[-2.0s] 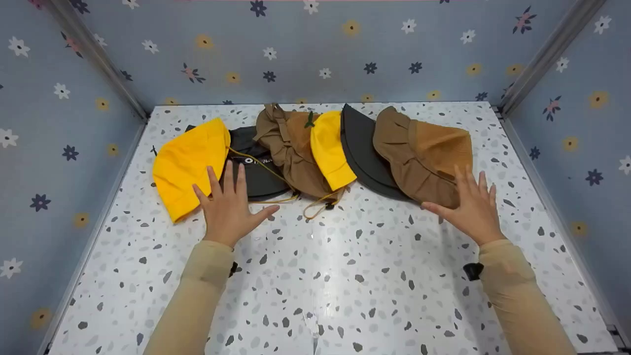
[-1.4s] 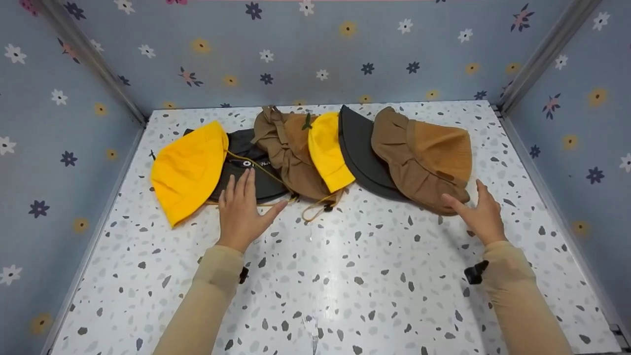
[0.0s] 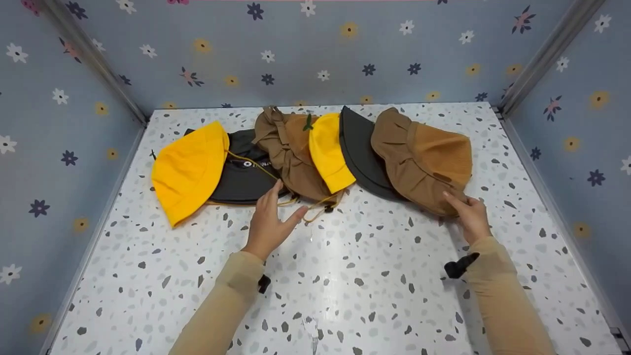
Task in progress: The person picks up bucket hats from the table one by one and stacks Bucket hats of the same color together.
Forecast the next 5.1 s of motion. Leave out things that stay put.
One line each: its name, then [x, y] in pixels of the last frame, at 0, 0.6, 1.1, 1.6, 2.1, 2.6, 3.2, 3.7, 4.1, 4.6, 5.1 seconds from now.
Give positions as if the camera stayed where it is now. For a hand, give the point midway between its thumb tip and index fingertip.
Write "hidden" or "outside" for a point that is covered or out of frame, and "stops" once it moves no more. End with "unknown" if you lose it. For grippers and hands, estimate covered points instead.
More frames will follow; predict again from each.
brown bucket hat with corduroy crown and leather tag: [420, 159] [420, 159] [422, 161] [424, 161] [424, 160] [420, 157] [401, 162] [387, 168] [381, 169] [374, 169] [365, 169]
left hand: [286, 190] [292, 189] [296, 189] [301, 182] [318, 178] [344, 171] [353, 165] [346, 159] [338, 156] [330, 156] [327, 168]
right hand: [446, 189] [448, 184] [435, 184] [435, 183] [431, 173] [428, 170] [411, 173] [404, 176] stops

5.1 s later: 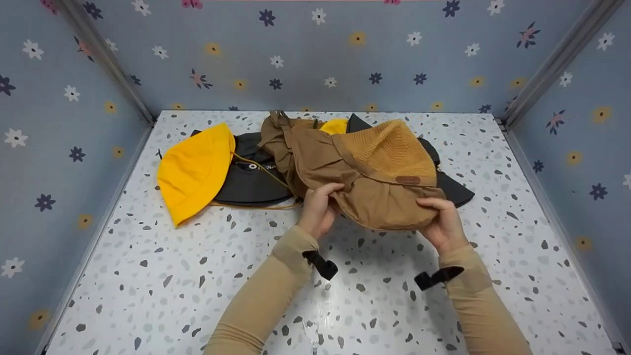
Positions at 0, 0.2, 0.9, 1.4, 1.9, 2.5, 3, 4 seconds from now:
brown bucket hat with corduroy crown and leather tag: [371, 175] [367, 172] [359, 168] [359, 169] [358, 170] [354, 174] [351, 177] [327, 205]
left hand: [333, 173] [331, 173] [331, 175] [329, 176] [317, 168] [295, 162] [286, 160] [240, 170]

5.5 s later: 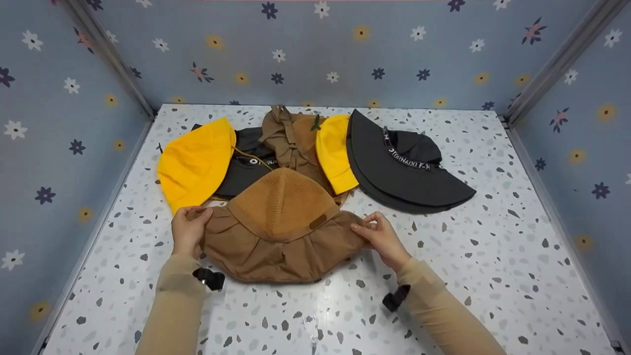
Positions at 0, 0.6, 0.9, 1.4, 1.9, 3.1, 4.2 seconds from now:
brown bucket hat with corduroy crown and leather tag: [283, 229] [273, 243] stops
left hand: [202, 203] [197, 220] [196, 223] [194, 226] [193, 226] [212, 214] [255, 191]
right hand: [350, 221] [342, 236] [340, 240] [337, 244] [338, 245] [358, 214] [391, 200]

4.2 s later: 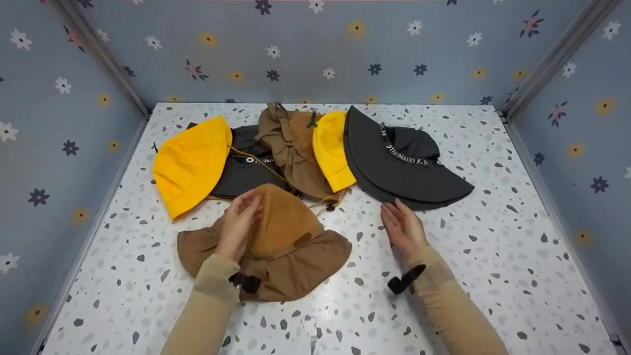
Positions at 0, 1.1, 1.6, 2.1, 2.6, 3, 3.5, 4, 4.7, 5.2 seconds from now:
black bucket hat with lettered band: [402, 163] [404, 163] [408, 166] [414, 164] [409, 165] [404, 167] [394, 170] [380, 173] [366, 175] [366, 179]
left hand: [252, 190] [261, 185] [269, 185] [285, 188] [314, 181] [323, 175] [320, 168] [320, 166] [318, 174] [318, 177]
right hand: [389, 197] [403, 192] [405, 192] [405, 188] [401, 190] [401, 195] [399, 200] [395, 205] [395, 197] [414, 189]

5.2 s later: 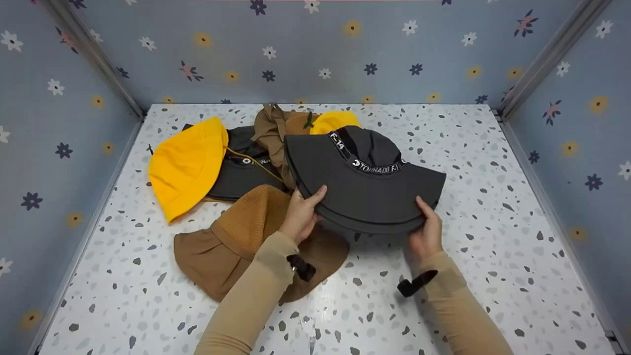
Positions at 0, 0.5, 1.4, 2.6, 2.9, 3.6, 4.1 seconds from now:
black bucket hat with lettered band: [363, 179] [370, 184] [388, 200] [419, 234] [420, 238] [416, 242] [412, 242]
left hand: [315, 178] [317, 180] [314, 177] [330, 197] [330, 204] [326, 212] [325, 214]
right hand: [411, 189] [428, 183] [450, 187] [480, 218] [483, 221] [477, 223] [471, 226]

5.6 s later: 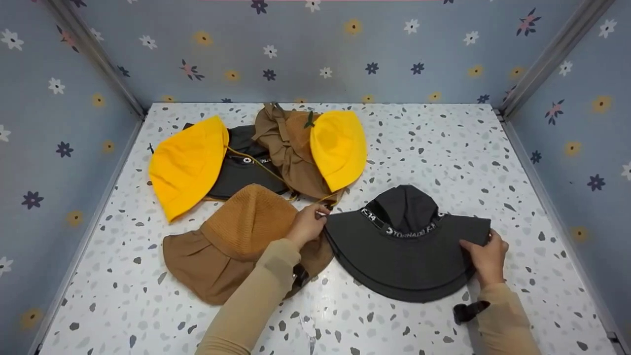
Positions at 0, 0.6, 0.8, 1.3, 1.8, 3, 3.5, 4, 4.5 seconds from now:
brown bucket hat with bow and green sprout: [290, 147] [290, 147] [290, 147] [290, 147] [291, 145] [291, 155] [292, 156] [288, 155] [277, 154]
left hand: [321, 211] [305, 191] [295, 186] [293, 178] [302, 174] [303, 178] [304, 177] [299, 173] [289, 171]
right hand: [469, 231] [468, 232] [469, 232] [471, 232] [473, 232] [474, 229] [458, 212] [411, 204] [369, 205]

